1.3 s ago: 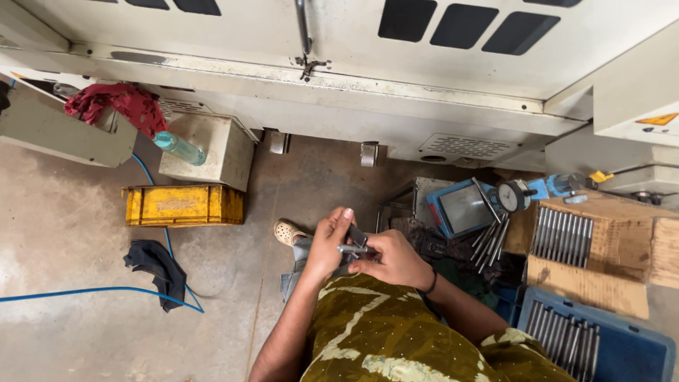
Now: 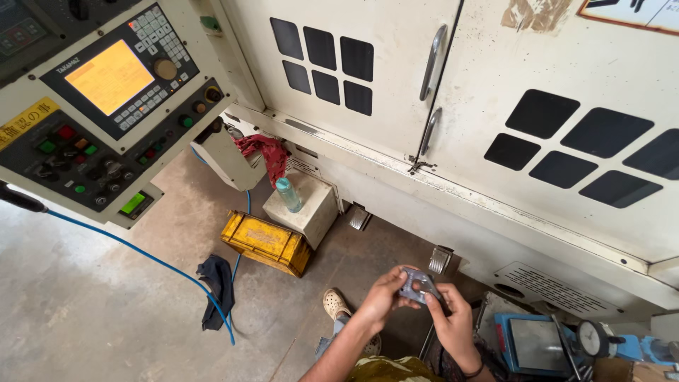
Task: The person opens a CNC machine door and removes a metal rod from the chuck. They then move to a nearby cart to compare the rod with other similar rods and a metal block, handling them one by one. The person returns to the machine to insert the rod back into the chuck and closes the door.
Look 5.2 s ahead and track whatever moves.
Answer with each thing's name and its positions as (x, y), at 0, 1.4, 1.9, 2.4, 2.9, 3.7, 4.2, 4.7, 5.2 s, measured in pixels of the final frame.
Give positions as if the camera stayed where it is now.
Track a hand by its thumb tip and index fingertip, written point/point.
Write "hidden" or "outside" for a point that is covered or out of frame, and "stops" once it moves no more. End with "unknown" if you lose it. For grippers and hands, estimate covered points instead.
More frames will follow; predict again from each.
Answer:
shiny machined metal rod: (438, 298) outside outside outside hidden hidden hidden hidden hidden
left hand: (403, 274)/(416, 276) (463, 349)/(472, 351) (471, 354)/(480, 360) (459, 333)/(466, 338) (470, 306)/(479, 312) (342, 229)/(358, 234) (333, 224)/(341, 229) (310, 212)/(321, 215) (332, 209)/(340, 212)
right hand: (428, 297)/(429, 291) outside outside outside outside (366, 252)/(360, 247) (368, 232)/(362, 226) (343, 221)/(344, 218) (394, 215)/(396, 212)

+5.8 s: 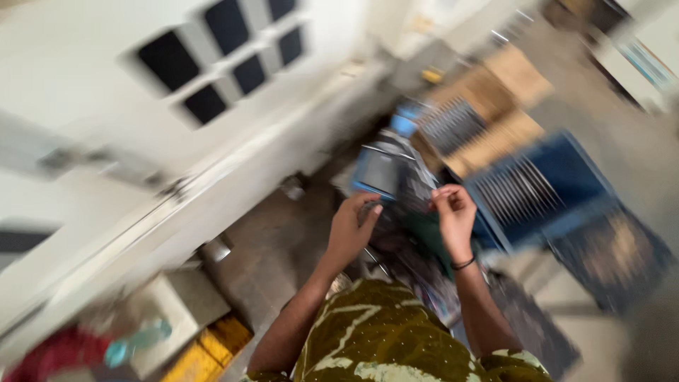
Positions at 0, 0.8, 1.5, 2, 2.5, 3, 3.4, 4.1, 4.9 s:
dark steel rod with shiny tip: hidden hidden (481, 208) (410, 206) (396, 221) (360, 223) (297, 268) (285, 288) (338, 288)
dark steel rod with shiny tip: hidden hidden hidden hidden hidden (410, 202) (328, 221) (287, 252) (320, 254)
left hand: (378, 209)/(375, 197) (393, 207)/(397, 204) (440, 221)/(448, 198) (402, 215)/(411, 194) (392, 225)/(400, 209) (372, 223)/(374, 210) (283, 260)/(302, 244) (249, 285)/(285, 280) (340, 281)/(333, 271)
right hand: (436, 194)/(439, 196) (527, 196)/(532, 192) (494, 223)/(489, 215) (532, 179)/(536, 179) (535, 189)/(531, 194) (401, 211)/(404, 197) (320, 230)/(312, 233) (274, 235)/(288, 258) (321, 276)/(304, 271)

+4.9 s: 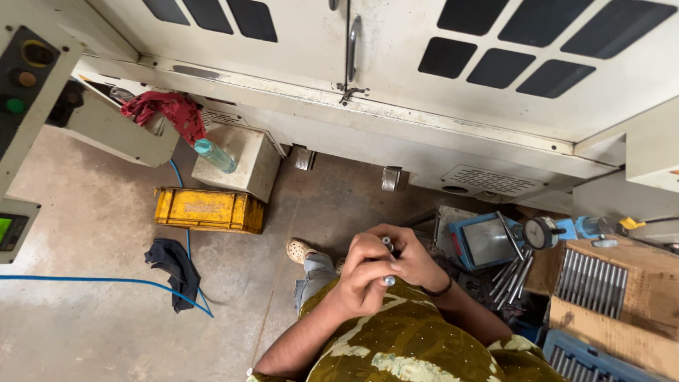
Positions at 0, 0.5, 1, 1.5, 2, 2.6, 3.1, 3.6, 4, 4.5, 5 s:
dark steel rod with shiny tip: (386, 280) (385, 282) (362, 247) (370, 243) (338, 237) (324, 228) (326, 220) (328, 213) (327, 221) (319, 224) (311, 224)
dark steel rod with shiny tip: (387, 244) (387, 236) (385, 249) (397, 248) (378, 235) (371, 240) (371, 227) (370, 217) (374, 214) (370, 218) (380, 200)
left hand: (394, 278)/(397, 266) (394, 281)/(394, 267) (361, 244)/(370, 232) (348, 220)/(356, 200) (368, 236)/(368, 222) (351, 224)/(356, 211) (352, 212)/(360, 201) (352, 202)/(356, 181) (356, 206)/(351, 180) (353, 215)/(350, 202) (335, 212)/(335, 209)
right hand: (371, 259)/(364, 242) (365, 249)/(358, 235) (361, 258)/(357, 255) (379, 261)/(372, 270) (371, 246)/(373, 225) (385, 237)/(366, 256) (385, 227)/(372, 248) (382, 221)/(366, 230) (372, 225)/(380, 212) (378, 227)/(381, 213) (407, 196)/(386, 192)

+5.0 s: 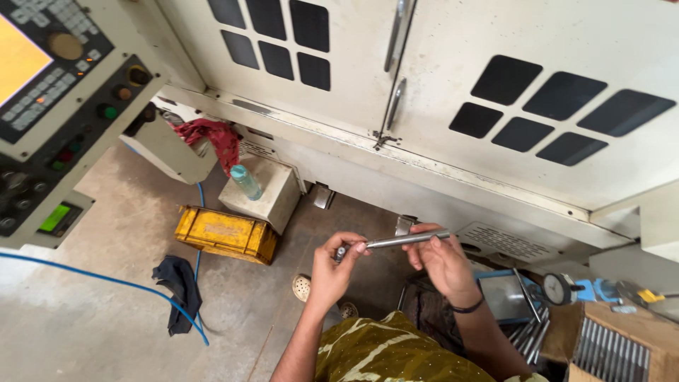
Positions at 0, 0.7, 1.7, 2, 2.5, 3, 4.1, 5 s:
dark steel rod with shiny tip: (339, 254) (335, 253) (340, 214) (324, 180) (350, 94) (401, 85) (283, 61) (192, 48)
dark steel rod with shiny tip: (406, 240) (382, 250) (405, 226) (381, 182) (390, 112) (403, 122) (355, 87) outside
cream sliding machine door with long handle: (292, 53) (292, 53) (292, 53) (292, 53) (292, 53) outside outside outside
left hand: (364, 245)/(364, 243) (361, 252)/(360, 243) (364, 227)/(368, 222) (348, 194)/(350, 190) (363, 89)/(373, 88) (411, 83)/(411, 94) (293, 47)/(293, 60) (194, 32)/(201, 47)
right hand: (433, 239)/(413, 233) (404, 237)/(382, 243) (404, 225)/(382, 230) (384, 190)/(366, 196) (420, 137)/(401, 138) (437, 159)/(420, 156) (385, 113)/(363, 119) outside

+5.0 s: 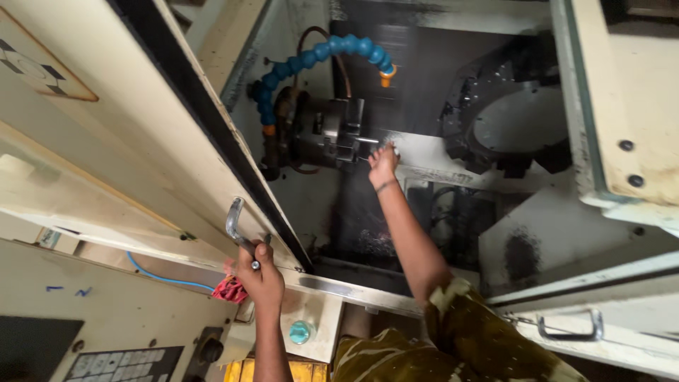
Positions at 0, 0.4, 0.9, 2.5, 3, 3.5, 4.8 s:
dark steel rod with shiny tip: (258, 260) (241, 257) (240, 257) (228, 271) hidden hidden (493, 303)
dark steel rod with shiny tip: (386, 150) (414, 138) (363, 139) (366, 141) (431, 163) hidden hidden
shiny machined metal rod: (367, 140) (379, 149) (356, 174) (373, 159) (485, 253) outside hidden
cream sliding machine door with long handle: (117, 149) (83, 160) (89, 155) (120, 172) hidden hidden (436, 246)
cream sliding machine door with short handle: (605, 340) (605, 340) (605, 340) (605, 340) (605, 340) (605, 340) outside
left hand: (261, 244)/(265, 249) (241, 242)/(249, 251) (241, 245)/(248, 251) (231, 253)/(242, 260) unknown
right hand: (398, 120)/(386, 129) (438, 140)/(420, 125) (384, 127)/(362, 124) (371, 160)/(374, 138) (569, 344)/(542, 331) outside outside/(675, 346)

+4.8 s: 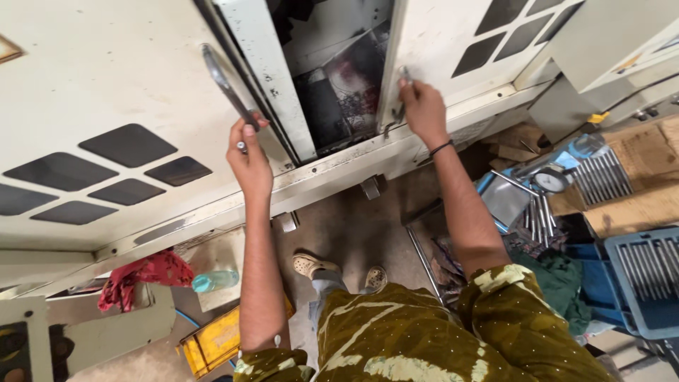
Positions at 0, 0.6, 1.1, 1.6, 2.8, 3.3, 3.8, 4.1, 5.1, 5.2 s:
dark steel rod with shiny tip: (245, 142) (291, 190) (384, 111) (373, 118) (395, 74) (358, 49) outside outside outside outside
shiny machined metal rod: hidden hidden hidden outside outside outside outside outside (391, 38) (394, 35)
cream sliding machine door with long handle: (117, 117) (154, 115) (154, 115) hidden hidden hidden hidden hidden hidden hidden
cream sliding machine door with short handle: (483, 48) (535, 24) outside outside outside outside outside outside outside outside
left hand: (248, 125)/(256, 115) (279, 169)/(260, 165) (368, 98)/(367, 83) (372, 93)/(380, 86) (376, 57)/(407, 60) (357, 31)/(368, 44) outside outside (363, 0)/outside outside
right hand: (401, 79)/(404, 97) (489, 40)/(487, 60) (496, 56)/(492, 73) (498, 68)/(493, 85) (402, 80)/(402, 59) (428, 79)/(441, 58) (497, 78)/(502, 83) (501, 79)/(506, 86) (543, 61)/(546, 71) (540, 64)/(544, 74)

